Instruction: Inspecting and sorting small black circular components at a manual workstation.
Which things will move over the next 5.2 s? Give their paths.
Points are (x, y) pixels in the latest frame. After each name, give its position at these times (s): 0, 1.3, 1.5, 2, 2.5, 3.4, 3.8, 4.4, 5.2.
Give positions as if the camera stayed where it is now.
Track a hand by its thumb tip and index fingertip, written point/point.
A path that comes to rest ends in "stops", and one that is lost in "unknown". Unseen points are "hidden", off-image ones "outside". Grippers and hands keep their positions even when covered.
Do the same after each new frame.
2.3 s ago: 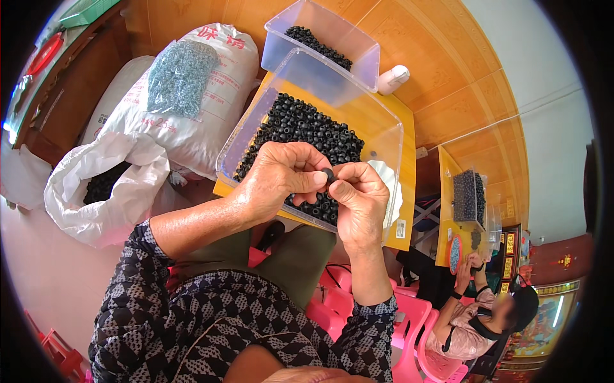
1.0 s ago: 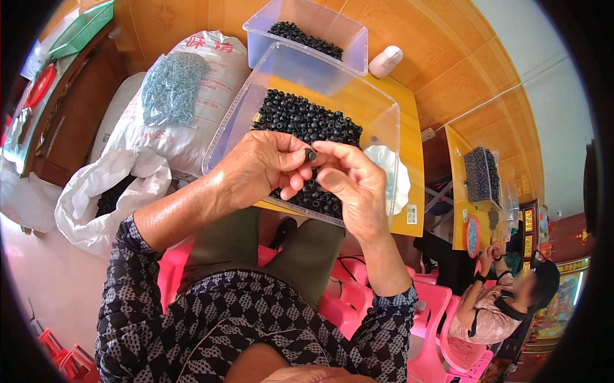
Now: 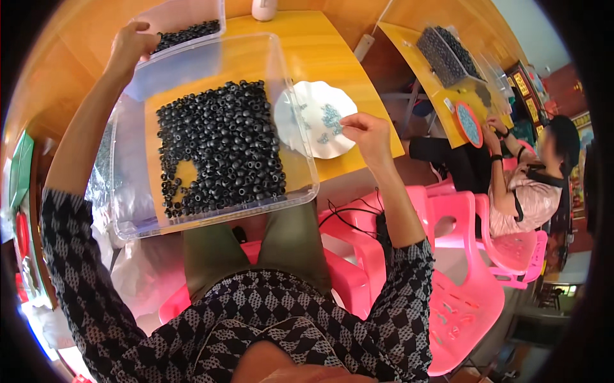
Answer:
black plastic wheel: hidden hidden hidden hidden hidden (188, 179) (188, 166) (186, 172) (189, 172)
left hand: (156, 38)/(154, 34) (164, 208)/(168, 205) (161, 211)/(166, 208) (161, 211)/(163, 210) (179, 214)/(173, 204) (182, 185)/(184, 182) (183, 173)/(185, 170) (181, 178)/(185, 173) (184, 178)/(185, 169)
right hand: (346, 129)/(342, 124) (334, 125)/(328, 122) (328, 128)/(321, 124) (330, 131)/(323, 126) (337, 127)/(333, 121) (339, 112)/(334, 109) (338, 110)/(333, 109) (330, 126)/(325, 119) (329, 115)/(319, 104)

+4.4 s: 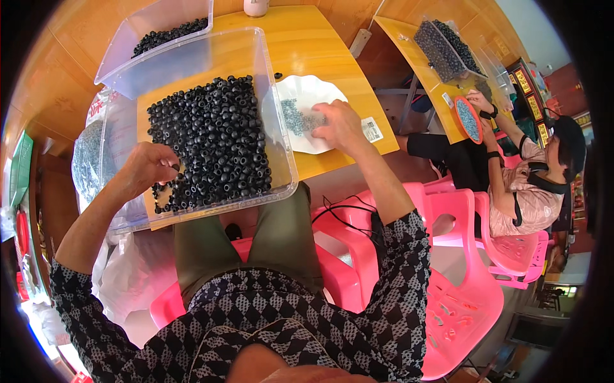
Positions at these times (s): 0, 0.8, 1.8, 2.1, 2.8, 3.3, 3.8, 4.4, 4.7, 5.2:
black plastic wheel: (176, 168) (179, 167) (179, 158) (177, 152) (171, 160) (168, 158) (170, 158) (169, 158) (136, 138) (119, 143)
tiny blue-grey insert: hidden hidden hidden (318, 111) (171, 162) (168, 162) (172, 161) hidden hidden hidden
left hand: (171, 174)/(174, 168) (174, 174)/(175, 164) (173, 161)/(176, 163) (166, 151)/(174, 147) (158, 154)/(173, 152) (159, 155)/(172, 153) (162, 156)/(173, 154) (160, 157)/(172, 156) (129, 141)/(142, 144) (113, 142)/(126, 144)
right hand: (324, 121)/(319, 114) (324, 109)/(313, 98) (315, 118)/(315, 118) (319, 111)/(321, 103) (179, 165)/(175, 157) (175, 164)/(172, 154) (179, 164)/(175, 156) (167, 163)/(172, 146) (142, 142)/(153, 135) (168, 170)/(165, 164)

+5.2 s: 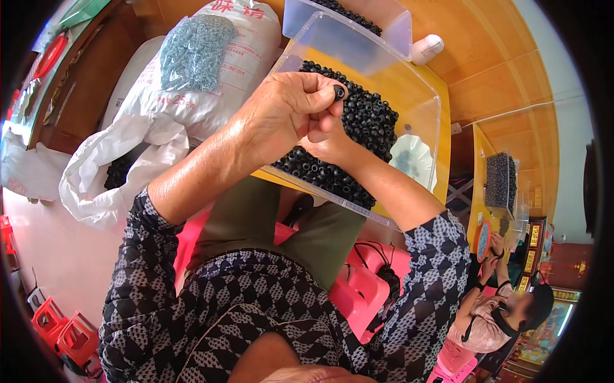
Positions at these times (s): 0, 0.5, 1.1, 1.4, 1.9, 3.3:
black plastic wheel: (339, 92) (337, 96) (340, 95) (337, 97) (354, 127) (364, 158)
left hand: (337, 84)/(341, 98) (336, 88)/(340, 99) (332, 86)/(338, 96) (334, 87)/(336, 102) (352, 120)/(353, 128) (359, 157)/(364, 154)
right hand: (290, 128)/(286, 119) (275, 130)/(269, 128) (309, 136)/(307, 134) (357, 141)/(351, 133) (391, 153)/(383, 146) (366, 170)/(377, 160)

